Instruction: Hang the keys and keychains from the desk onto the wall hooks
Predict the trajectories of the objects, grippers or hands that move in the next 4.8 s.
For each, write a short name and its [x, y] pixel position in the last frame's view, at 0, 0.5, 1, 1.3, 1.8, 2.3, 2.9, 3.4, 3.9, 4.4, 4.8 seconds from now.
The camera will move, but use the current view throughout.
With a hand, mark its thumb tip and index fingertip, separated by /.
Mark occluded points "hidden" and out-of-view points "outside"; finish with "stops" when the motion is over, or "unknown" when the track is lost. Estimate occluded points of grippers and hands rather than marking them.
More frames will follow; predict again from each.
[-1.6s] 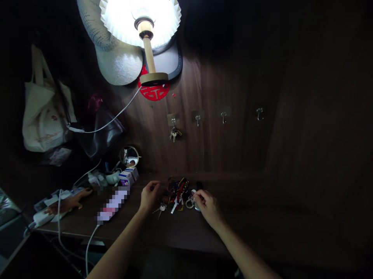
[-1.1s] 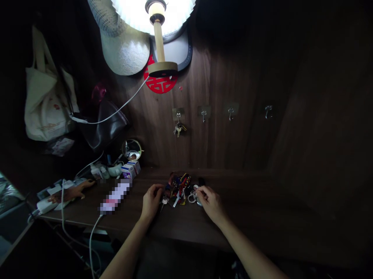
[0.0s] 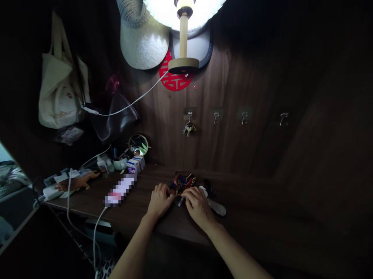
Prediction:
silver key bunch: [171, 201] [172, 201] [171, 196] [180, 188] [182, 192] [183, 195] [181, 194] [182, 195] [201, 170] [200, 134] [188, 127]
left hand: [171, 193]/[171, 195] [171, 190]/[170, 194] [170, 191]/[170, 195] [176, 188]/[179, 184] [186, 197]/[184, 186] [182, 192]/[183, 189] [182, 192]/[182, 190] [181, 192]/[182, 188] [160, 190]/[162, 189] stops
right hand: [188, 198]/[181, 198] [188, 197]/[183, 200] [189, 196]/[184, 199] [188, 194]/[184, 192] [188, 194]/[185, 192] [192, 189]/[188, 187] [187, 196]/[185, 197] [188, 195]/[186, 198] [200, 161]/[200, 163] [198, 124]/[200, 125] [191, 123]/[190, 123]

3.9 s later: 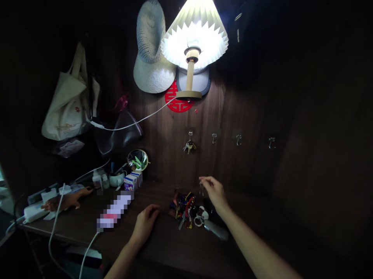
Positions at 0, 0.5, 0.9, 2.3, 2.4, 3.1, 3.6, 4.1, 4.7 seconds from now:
silver key bunch: [202, 188] [201, 152] [188, 145] stops
orange-red braided strap keychain: [178, 198] [178, 198] [178, 198] [178, 198] [178, 198] [178, 198] [177, 197] [150, 200] [158, 210]
left hand: [160, 210]/[162, 208] [159, 212]/[162, 211] [160, 210]/[162, 211] [158, 212]/[161, 212] [158, 212]/[161, 212] [163, 213]/[165, 209] [177, 206]/[176, 203] [153, 197]/[158, 198] [156, 202]/[155, 193]
right hand: [202, 179]/[201, 181] [199, 143]/[200, 144] [191, 141]/[190, 141] [201, 195]/[198, 184] [209, 206]/[206, 194] [231, 216]/[227, 215] stops

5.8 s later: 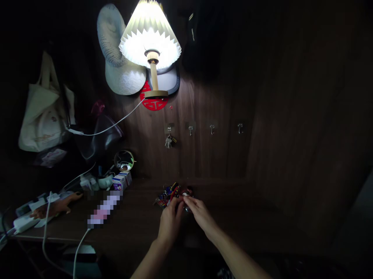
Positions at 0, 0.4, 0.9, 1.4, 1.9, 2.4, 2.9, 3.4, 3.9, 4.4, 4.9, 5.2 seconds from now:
orange-red braided strap keychain: [186, 193] [192, 188] [202, 163] [191, 136] [191, 144] stops
left hand: [182, 202]/[185, 201] [188, 208]/[192, 205] [148, 199]/[151, 198] [147, 199]/[150, 199] [147, 199]/[150, 199] [147, 199]/[150, 200] [147, 200]/[150, 201] [147, 201]/[150, 201] [153, 200]/[156, 196] [156, 201]/[158, 198] [151, 198]/[153, 197] [148, 196]/[150, 196]
right hand: [185, 197]/[179, 201] [189, 192]/[184, 197] [200, 167]/[201, 172] [190, 140]/[192, 142] [190, 150]/[189, 152] [192, 171]/[192, 169] [191, 195]/[189, 193] [187, 209]/[179, 202] [187, 208]/[180, 202] [189, 205]/[184, 201] stops

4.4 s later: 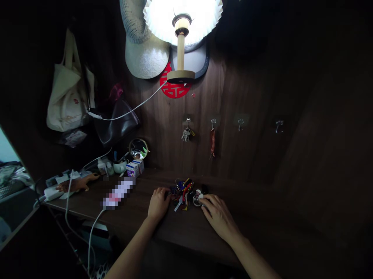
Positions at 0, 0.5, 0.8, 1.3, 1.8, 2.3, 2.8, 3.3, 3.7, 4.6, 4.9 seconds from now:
metal clasp keychain with red tag: [172, 195] [168, 192] [167, 192] [167, 192] [168, 192] [174, 191] [202, 182] [216, 167] [223, 157] [235, 141] [240, 146]
left hand: [168, 195]/[170, 192] [163, 191]/[164, 190] [160, 189]/[161, 189] [164, 187]/[163, 188] [165, 187]/[164, 187] [168, 189]/[168, 189] [168, 190]/[168, 191] [169, 190]/[169, 191] [170, 191]/[170, 192] [172, 189]/[171, 192] [173, 189]/[171, 192]
right hand: [204, 206]/[198, 200] [204, 205]/[198, 200] [205, 205]/[199, 200] [188, 198]/[182, 195] [177, 194]/[175, 195] [184, 180]/[185, 184] [204, 165]/[205, 169] [221, 155]/[223, 153] [222, 143]/[226, 141] [237, 128]/[242, 128] [237, 131]/[243, 132]

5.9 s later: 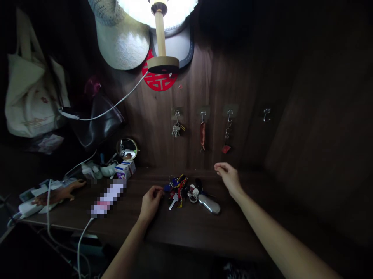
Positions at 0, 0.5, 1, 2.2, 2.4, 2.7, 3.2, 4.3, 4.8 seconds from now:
key ring with blue fob: [174, 182] [174, 182] [174, 182] [174, 182] [174, 182] [174, 182] [176, 188] [217, 185] [230, 182]
key bunch with blue, yellow and round red tags: [168, 188] [171, 187] [170, 188] [175, 189] stops
silver key with red and yellow cord: [178, 194] [177, 193] [191, 192] [204, 192] stops
keychain with long silver fob and white ring: [206, 201] [206, 201] [226, 207] [238, 209] [234, 206] stops
left hand: [162, 190]/[163, 191] [170, 196]/[172, 188] [160, 193]/[161, 194] [166, 198]/[168, 199] [166, 194]/[167, 196] [166, 192]/[167, 197] stops
right hand: [216, 166]/[215, 166] [178, 200]/[172, 192] [194, 202]/[189, 198] [206, 194]/[203, 195] [205, 194]/[201, 196] [189, 198]/[185, 199] [175, 194]/[176, 197] [225, 174]/[227, 173] [234, 167]/[234, 169]

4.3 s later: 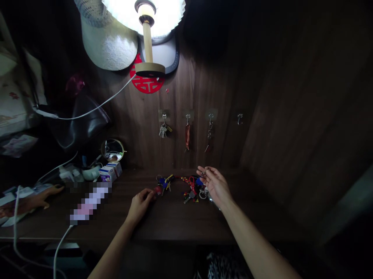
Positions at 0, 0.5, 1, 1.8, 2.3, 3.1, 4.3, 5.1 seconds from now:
key ring with blue fob: [200, 181] [210, 177] [229, 170] [233, 161] [238, 147] [238, 133] [239, 129] [239, 129]
left hand: [155, 191]/[155, 197] [155, 192]/[155, 197] [156, 192]/[156, 197] [157, 191]/[156, 197] [157, 190]/[156, 197] [157, 189]/[156, 196] [154, 194]/[157, 195] [162, 181]/[163, 176]
right hand: [206, 169]/[207, 169] [213, 163]/[213, 165] [226, 155]/[227, 155] [228, 147]/[229, 147] [235, 140]/[239, 138] [240, 126]/[242, 126] [200, 188]/[195, 185] [199, 194]/[192, 192]

